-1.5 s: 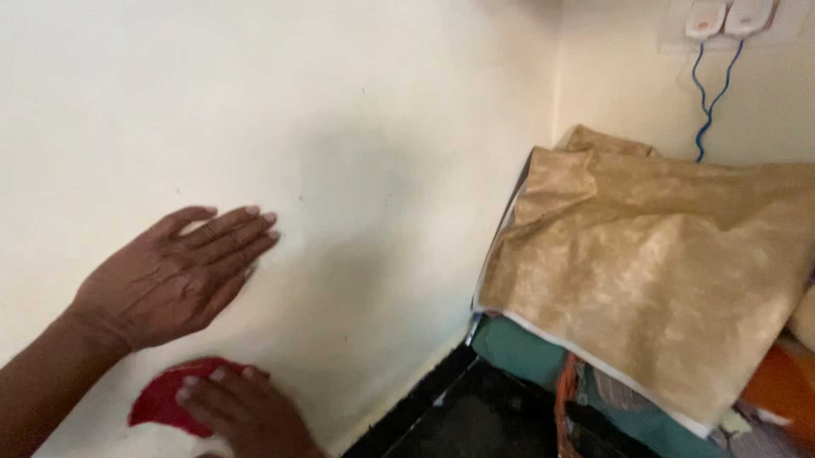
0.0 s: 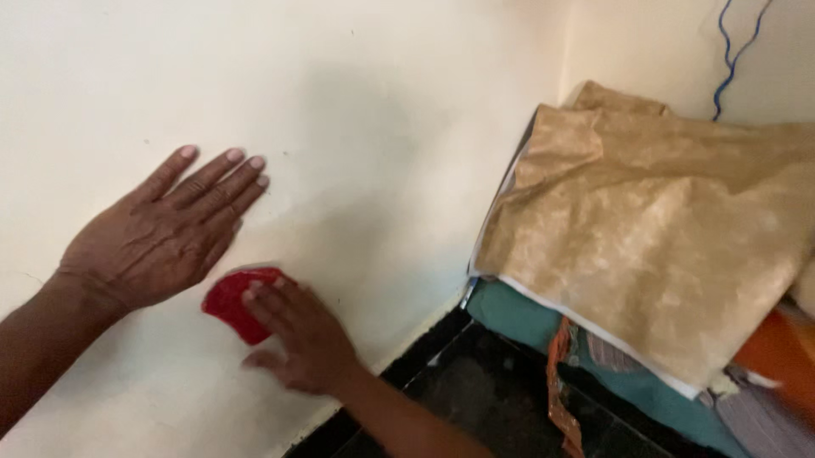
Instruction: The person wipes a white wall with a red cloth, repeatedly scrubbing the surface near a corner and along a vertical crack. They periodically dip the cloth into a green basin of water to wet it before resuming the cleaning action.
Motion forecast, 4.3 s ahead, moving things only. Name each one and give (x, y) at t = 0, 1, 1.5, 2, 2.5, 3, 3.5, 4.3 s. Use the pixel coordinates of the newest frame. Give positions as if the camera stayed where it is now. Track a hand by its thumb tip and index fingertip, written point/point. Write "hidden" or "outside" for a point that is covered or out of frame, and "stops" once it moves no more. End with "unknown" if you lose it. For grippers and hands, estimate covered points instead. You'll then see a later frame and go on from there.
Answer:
red scrubbing cloth: (247, 302) (310, 234) (339, 202) (401, 222) (260, 272) (403, 185) (454, 162) (371, 181)
left hand: (229, 248)/(257, 179) (255, 243)/(264, 165) (251, 257)/(262, 179) (253, 247)/(262, 169) (262, 259)/(273, 182) (260, 249)/(272, 180) (263, 239)/(275, 176) (258, 200)/(257, 119)
right hand: (251, 355)/(272, 289) (231, 284)/(253, 219) (312, 218)/(354, 186) (313, 251)/(368, 221) (255, 303)/(290, 233) (328, 220)/(370, 167) (407, 162)/(447, 158) (328, 180)/(361, 146)

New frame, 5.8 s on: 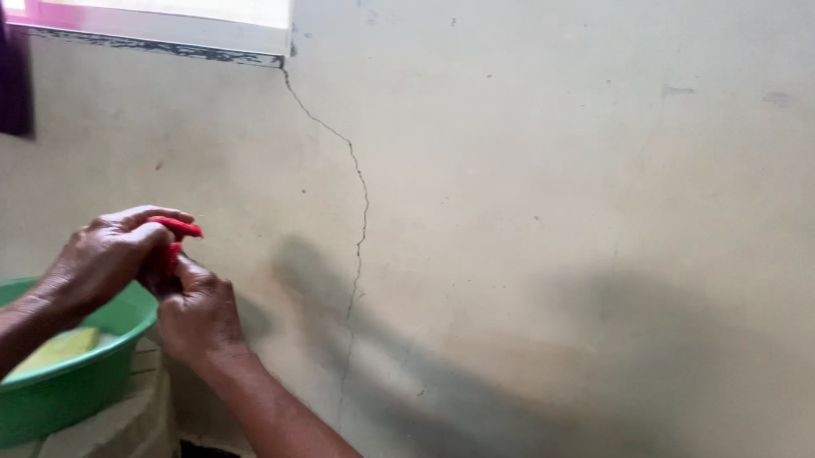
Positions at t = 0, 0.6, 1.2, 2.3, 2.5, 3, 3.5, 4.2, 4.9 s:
red scrubbing cloth: (172, 239) outside hidden outside outside outside (10, 327) outside outside
left hand: (157, 234)/(184, 228) outside outside/(7, 418) (8, 344)/(7, 357) (13, 337)/(8, 358) outside/(14, 324) (26, 332)/(24, 324) (2, 316)/outside outside
right hand: (160, 277)/(147, 257) outside (17, 437)/(20, 417) outside outside outside outside outside outside

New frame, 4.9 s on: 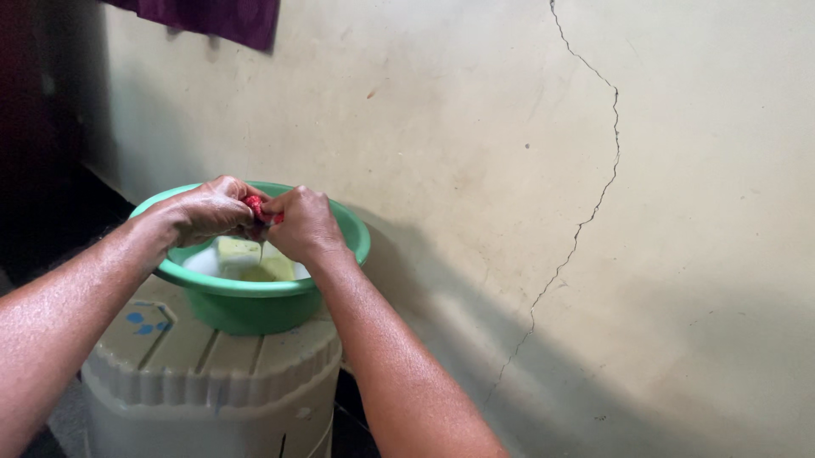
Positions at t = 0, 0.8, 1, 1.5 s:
red scrubbing cloth: (261, 211) (264, 212) (271, 213) (362, 204)
left hand: (263, 223)/(273, 220) (279, 220)/(274, 217) (270, 231)/(268, 168) (264, 209)/(281, 185)
right hand: (270, 224)/(259, 201) (278, 226)/(264, 207) (270, 212)/(272, 199) (375, 185)/(370, 194)

